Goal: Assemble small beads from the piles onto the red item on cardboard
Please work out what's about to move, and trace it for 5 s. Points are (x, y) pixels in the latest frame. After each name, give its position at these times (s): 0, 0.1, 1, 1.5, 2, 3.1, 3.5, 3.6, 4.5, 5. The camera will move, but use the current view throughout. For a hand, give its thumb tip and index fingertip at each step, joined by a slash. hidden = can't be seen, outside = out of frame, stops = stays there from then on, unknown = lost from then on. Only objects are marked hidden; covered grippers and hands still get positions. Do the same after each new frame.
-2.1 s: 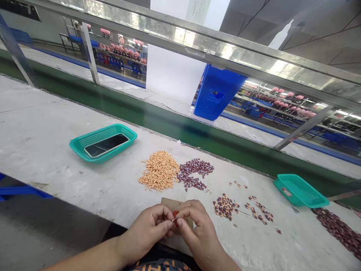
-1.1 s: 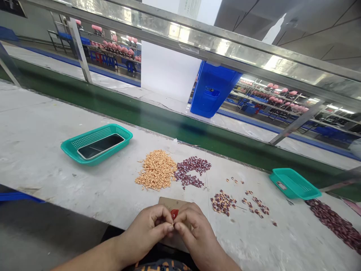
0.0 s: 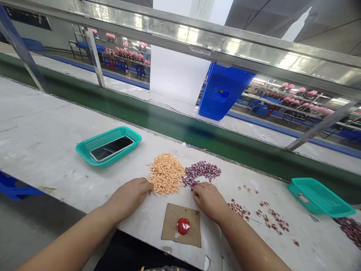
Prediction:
left hand: (148, 190)/(152, 196) (149, 190)/(151, 198) (181, 225)/(178, 228) (183, 230)/(178, 230) (181, 230)/(177, 234) (181, 226)/(179, 230) (181, 226)/(179, 232) (181, 226)/(179, 230) (183, 229)/(181, 225) (158, 194)/(160, 194)
right hand: (198, 194)/(195, 198) (199, 195)/(195, 199) (185, 243)/(188, 238) (185, 256)/(188, 246) (190, 252)/(188, 243) (184, 227)/(184, 232) (182, 226)/(182, 230) (182, 227)/(182, 231) (188, 226)/(188, 231) (218, 199)/(212, 196)

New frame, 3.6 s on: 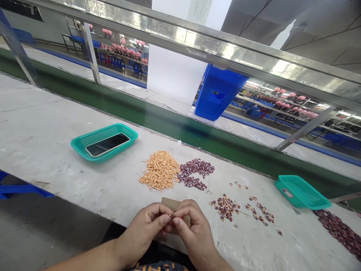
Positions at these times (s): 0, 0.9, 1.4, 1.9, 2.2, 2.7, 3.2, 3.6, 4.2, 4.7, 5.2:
small purple bead: hidden hidden hidden hidden hidden (192, 203) (181, 210) (179, 217) (181, 219) (181, 221) (175, 221)
left hand: (174, 216)/(172, 222) (177, 219)/(175, 217) (153, 188)/(155, 188) (135, 179)/(139, 182) (136, 180)/(140, 185) (134, 180)/(136, 184) (136, 181)/(139, 185) (145, 187)/(146, 192) (174, 227)/(169, 227) (170, 221)/(166, 223) (174, 223)/(170, 225)
right hand: (176, 218)/(175, 222) (181, 217)/(181, 222) (210, 194)/(205, 192) (208, 190)/(205, 193) (204, 195)/(201, 197) (197, 203)/(194, 207) (188, 211)/(186, 215) (185, 221)/(181, 223) (181, 228)/(183, 230) (185, 220)/(181, 223) (179, 221)/(177, 228)

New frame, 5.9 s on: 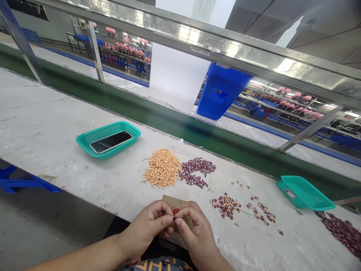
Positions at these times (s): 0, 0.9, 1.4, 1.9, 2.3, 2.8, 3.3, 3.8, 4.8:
left hand: (176, 217)/(170, 220) (160, 191)/(161, 193) (136, 175)/(137, 177) (142, 181)/(142, 188) (141, 181)/(141, 188) (155, 195)/(159, 200) (171, 213)/(170, 215) (171, 214)/(170, 217) (172, 216)/(171, 218)
right hand: (178, 218)/(176, 226) (219, 197)/(214, 198) (205, 187)/(202, 191) (204, 188)/(200, 189) (204, 187)/(201, 192) (174, 217)/(173, 219) (176, 220)/(178, 222) (183, 218)/(179, 223) (175, 216)/(174, 222)

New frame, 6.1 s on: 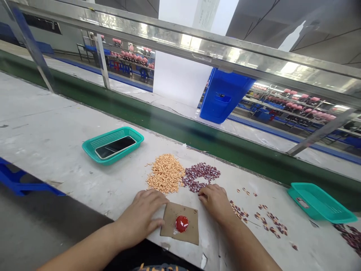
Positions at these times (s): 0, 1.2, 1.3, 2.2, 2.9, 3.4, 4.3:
small orange bead: hidden (164, 207) (166, 207) (176, 223) (176, 228) (177, 232) (179, 238)
small purple bead: hidden (188, 218) (186, 223) hidden hidden (179, 231) (180, 236)
left hand: (159, 220)/(168, 204) (168, 205)/(162, 208) (169, 207)/(164, 207) (181, 227)/(176, 227) (181, 242)/(171, 238) (182, 236)/(175, 234) (178, 240)/(175, 242)
right hand: (202, 195)/(199, 196) (192, 216)/(190, 220) (191, 223)/(187, 227) (177, 238)/(175, 242) (175, 242)/(178, 248) (184, 232)/(183, 237) (182, 239)/(183, 245)

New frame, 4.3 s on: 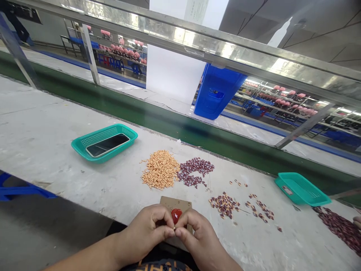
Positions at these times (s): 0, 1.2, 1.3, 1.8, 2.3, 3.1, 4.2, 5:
small orange bead: hidden hidden hidden hidden hidden (167, 209) (171, 212) (177, 219)
small purple bead: hidden hidden hidden (197, 192) (191, 201) (180, 218) (173, 212) (178, 218)
left hand: (173, 232)/(170, 234) (139, 174)/(139, 176) (139, 177)/(140, 179) (151, 186)/(151, 193) (178, 207)/(171, 212) (171, 210)/(166, 213) (175, 213)/(170, 217) (181, 222)/(176, 217)
right hand: (177, 230)/(178, 236) (198, 186)/(196, 189) (199, 185)/(197, 191) (200, 193)/(195, 193) (175, 216)/(176, 217) (185, 215)/(182, 219) (177, 214)/(176, 219) (180, 219)/(181, 225)

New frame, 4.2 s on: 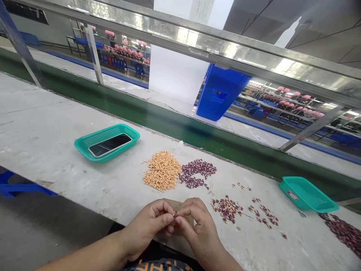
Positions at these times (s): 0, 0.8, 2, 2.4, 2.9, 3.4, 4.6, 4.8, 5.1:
small orange bead: (173, 215) (180, 223) hidden hidden hidden hidden hidden hidden hidden
small purple bead: (175, 215) (180, 222) hidden hidden hidden hidden hidden hidden hidden
small purple bead: hidden hidden (201, 193) (191, 201) (187, 211) (182, 223) (173, 215) stops
left hand: (177, 217)/(172, 220) (184, 226)/(178, 220) (141, 179)/(143, 182) (144, 178)/(145, 185) (169, 221)/(169, 222) (174, 216)/(169, 218) (175, 215)/(172, 220) (174, 215)/(171, 219) (175, 216)/(168, 220)
right hand: (179, 217)/(178, 223) (182, 222)/(183, 228) (203, 194)/(200, 196) (195, 202)/(191, 204) (172, 233)/(174, 232) (180, 223)/(180, 227) (177, 215)/(173, 218) (176, 216)/(173, 219) (175, 216)/(173, 222)

